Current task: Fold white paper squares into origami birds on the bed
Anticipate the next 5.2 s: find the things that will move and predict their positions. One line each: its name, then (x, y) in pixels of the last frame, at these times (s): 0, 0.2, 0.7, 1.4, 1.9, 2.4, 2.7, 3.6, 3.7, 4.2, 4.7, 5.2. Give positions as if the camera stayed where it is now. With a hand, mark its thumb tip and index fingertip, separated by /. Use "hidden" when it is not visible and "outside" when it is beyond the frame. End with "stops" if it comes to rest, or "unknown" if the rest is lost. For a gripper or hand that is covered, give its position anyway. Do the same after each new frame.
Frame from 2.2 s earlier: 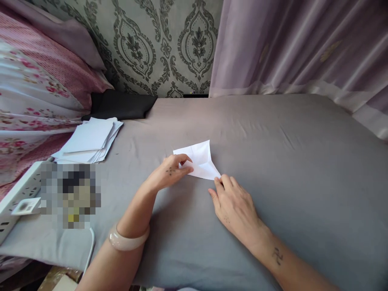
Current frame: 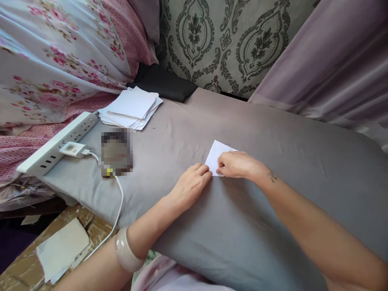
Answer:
white folded origami paper: (217, 156) (220, 160) (227, 159) (220, 159) (221, 159) (220, 159) (220, 159) (217, 159) (217, 158) (216, 158) (218, 160) (232, 161)
left hand: (204, 177)/(211, 180) (209, 186)/(209, 187) (224, 189)/(221, 174) (220, 188)/(222, 176) (213, 183)/(214, 179) (209, 171)/(206, 165) (208, 171)/(205, 165) (198, 168)/(198, 161) (195, 165)/(194, 159) (193, 164)/(193, 160) (201, 168)/(204, 169) (234, 188)/(235, 179)
right hand: (221, 171)/(226, 176) (222, 162)/(222, 165) (241, 176)/(235, 168) (234, 184)/(222, 173) (236, 188)/(222, 174) (233, 188)/(221, 178) (226, 190)/(220, 176) (212, 190)/(211, 175) (210, 191)/(209, 175) (196, 195)/(201, 175) (213, 192)/(217, 179) (248, 185)/(245, 172)

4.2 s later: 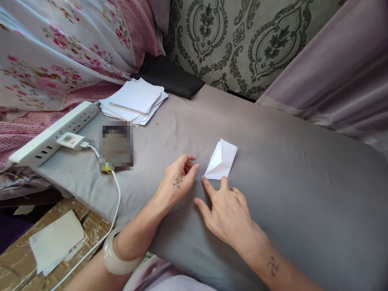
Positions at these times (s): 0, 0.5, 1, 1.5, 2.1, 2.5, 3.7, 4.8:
white folded origami paper: (221, 161) (224, 162) (240, 166) (238, 167) (233, 165) (232, 169) (234, 165) (231, 164)
left hand: (198, 165)/(197, 161) (205, 170)/(208, 171) (241, 195)/(241, 185) (209, 176)/(225, 170) (226, 185)/(239, 178) (237, 192)/(235, 196) (251, 185)/(243, 190) (250, 183)/(242, 189)
right hand: (198, 198)/(204, 177) (217, 197)/(221, 182) (255, 192)/(252, 178) (253, 183)/(253, 172) (262, 195)/(248, 189) (263, 201)/(250, 190) (269, 199)/(261, 195) (259, 193)/(258, 196)

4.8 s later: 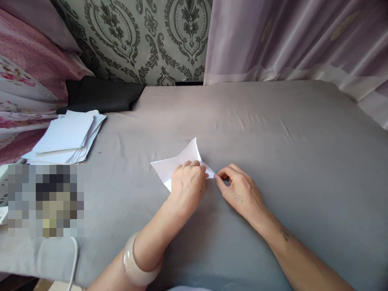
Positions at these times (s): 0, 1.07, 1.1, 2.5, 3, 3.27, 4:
left hand: (204, 172)/(201, 181) (193, 185)/(193, 185) (190, 186)/(192, 186) (173, 165)/(175, 171) (173, 163)/(173, 168) stops
right hand: (218, 177)/(218, 181) (217, 191)/(208, 182) (216, 191)/(208, 182) (205, 196)/(206, 177) (197, 195)/(201, 185) (200, 193)/(202, 176) (189, 194)/(196, 171)

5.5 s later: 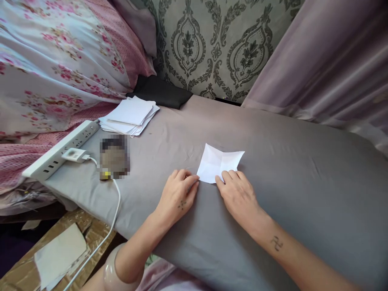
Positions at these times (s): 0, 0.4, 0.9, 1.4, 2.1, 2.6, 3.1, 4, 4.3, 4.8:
white folded origami paper: (218, 163) (214, 161) (211, 159) (208, 160) (208, 161) (210, 160) (213, 162) (217, 161) (215, 161) (218, 163)
left hand: (195, 183)/(199, 180) (198, 181)/(198, 182) (197, 179)/(197, 181) (194, 177)/(195, 181) (195, 177)/(195, 181) (194, 188)/(203, 188) (215, 191)/(211, 177) (216, 189)/(214, 178) (214, 190)/(214, 178) (215, 189)/(217, 175)
right hand: (224, 183)/(219, 183) (217, 178)/(220, 183) (216, 171)/(223, 178) (217, 171)/(220, 175) (217, 172)/(219, 176) (218, 174)/(217, 174) (217, 163)/(216, 165) (229, 179)/(218, 173) (226, 182)/(217, 174) (230, 186)/(223, 174)

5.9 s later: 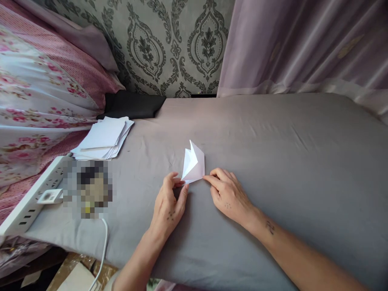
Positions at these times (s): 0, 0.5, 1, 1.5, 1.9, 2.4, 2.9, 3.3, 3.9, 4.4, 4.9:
left hand: (186, 186)/(181, 178) (186, 180)/(185, 183) (185, 185)/(184, 182) (185, 184)/(185, 185) (189, 183)/(187, 185) (184, 173)/(182, 175) (179, 176)/(180, 175) (178, 174)/(179, 176) (171, 175)/(175, 176) (185, 187)/(186, 178) (181, 184)/(183, 180)
right hand: (217, 184)/(202, 180) (218, 182)/(204, 179) (215, 185)/(200, 180) (212, 185)/(199, 175) (210, 185)/(199, 175) (204, 186)/(194, 175) (192, 192)/(189, 178) (189, 193)/(186, 177) (182, 194)/(183, 176) (183, 195)/(184, 176) (189, 196)/(191, 179)

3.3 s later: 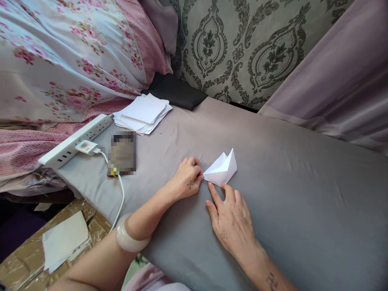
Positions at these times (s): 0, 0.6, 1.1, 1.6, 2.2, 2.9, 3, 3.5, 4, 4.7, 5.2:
left hand: (202, 176)/(202, 178) (196, 175)/(199, 177) (208, 193)/(208, 183) (205, 189)/(206, 185) (207, 180)/(206, 180) (204, 176)/(204, 181) (204, 176)/(204, 181) (202, 178)/(203, 183) (201, 178)/(201, 182) (195, 169)/(194, 173) (208, 173)/(206, 172)
right hand: (209, 200)/(209, 183) (202, 198)/(207, 180) (204, 200)/(209, 181) (210, 204)/(214, 187) (212, 206)/(215, 190) (225, 196)/(219, 185) (224, 196)/(218, 185) (218, 197)/(217, 185) (204, 192)/(212, 182) (192, 194)/(203, 178) (212, 198)/(216, 191)

